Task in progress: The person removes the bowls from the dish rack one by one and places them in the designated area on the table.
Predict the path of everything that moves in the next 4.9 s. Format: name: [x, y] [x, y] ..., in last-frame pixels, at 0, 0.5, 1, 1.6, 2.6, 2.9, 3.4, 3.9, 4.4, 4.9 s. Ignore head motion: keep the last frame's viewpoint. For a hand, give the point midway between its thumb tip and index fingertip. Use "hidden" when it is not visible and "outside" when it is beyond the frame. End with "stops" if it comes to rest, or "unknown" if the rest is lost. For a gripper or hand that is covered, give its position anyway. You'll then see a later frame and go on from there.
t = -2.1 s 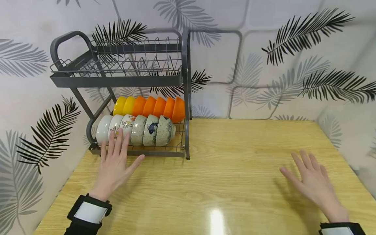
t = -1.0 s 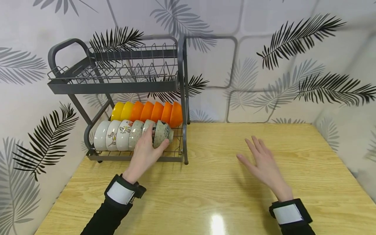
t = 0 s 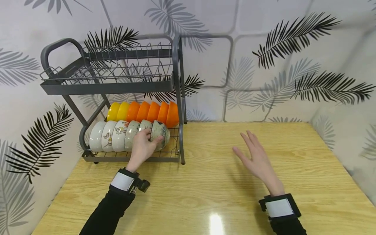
gray bowl with blue fish pattern: [160, 134] [161, 132] [157, 128] [195, 149] [213, 160] [221, 159] [226, 159] [227, 149] [226, 141] [226, 137]
left hand: [163, 133] [163, 131] [158, 130] [190, 155] [207, 166] [207, 162] [207, 164] [206, 163] [206, 163] [204, 161]
right hand: [235, 139] [236, 138] [237, 135] [227, 142] [219, 170] [224, 169] [229, 170] [228, 161] [227, 152] [226, 148]

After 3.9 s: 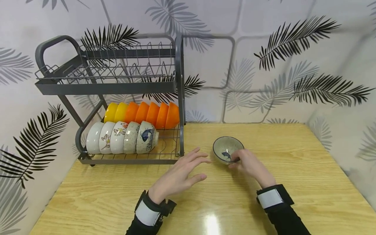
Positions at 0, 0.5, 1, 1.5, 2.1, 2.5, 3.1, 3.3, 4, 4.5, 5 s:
gray bowl with blue fish pattern: [228, 150] [226, 142] [226, 138] stops
left hand: [208, 165] [207, 165] [205, 163] [183, 141] [161, 134] [156, 133] [149, 134] stops
right hand: [228, 163] [227, 154] [226, 149] [224, 148] [225, 145] [225, 146] [228, 145] [229, 145] [230, 143] stops

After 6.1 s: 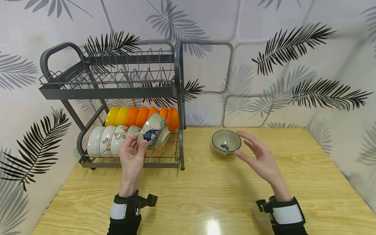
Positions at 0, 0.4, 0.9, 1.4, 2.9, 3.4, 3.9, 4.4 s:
gray bowl with blue fish pattern: [153, 131] [168, 138] [191, 153] [201, 163] [215, 154] [222, 142] [227, 137] [228, 138]
left hand: [150, 136] [163, 140] [186, 152] [196, 163] [200, 160] stops
right hand: [234, 142] [234, 143] [225, 150] [216, 160] [219, 162] [223, 152] [226, 148] [226, 148]

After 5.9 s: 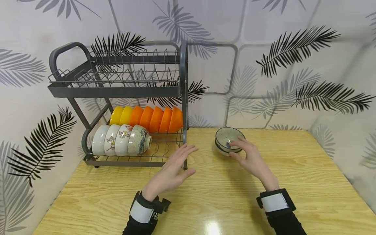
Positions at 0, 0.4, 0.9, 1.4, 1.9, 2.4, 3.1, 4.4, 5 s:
gray bowl with blue fish pattern: [139, 141] [139, 141] [139, 141] [139, 141] [141, 140] [140, 140] [140, 140] [145, 137] [154, 131]
left hand: [197, 156] [191, 152] [179, 141] [162, 136] [150, 135] [144, 137] [142, 138] [146, 137] [153, 136]

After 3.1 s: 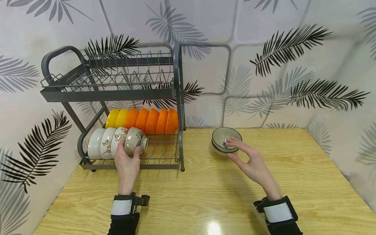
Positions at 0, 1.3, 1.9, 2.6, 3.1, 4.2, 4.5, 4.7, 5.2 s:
gray bowl with blue fish pattern: [136, 142] [141, 139] [148, 134] [181, 144] [198, 157] [205, 160] [206, 160] [209, 157] [223, 142]
left hand: [138, 140] [142, 139] [148, 138] [178, 153] [196, 166] [203, 172] [203, 170] [203, 166] [201, 162]
right hand: [225, 148] [225, 148] [227, 146] [229, 148] [216, 158] [209, 174] [209, 173] [211, 170] [220, 156]

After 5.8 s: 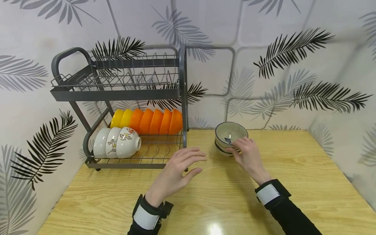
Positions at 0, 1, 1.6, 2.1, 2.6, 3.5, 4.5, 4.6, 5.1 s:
white bowl with flower pattern: [128, 143] [128, 143] [128, 143] [128, 143] [129, 141] [129, 141] [132, 140] [133, 140] [136, 140]
left hand: [204, 161] [203, 161] [184, 149] [152, 139] [138, 140] [133, 142] [134, 145] [135, 145] [139, 143]

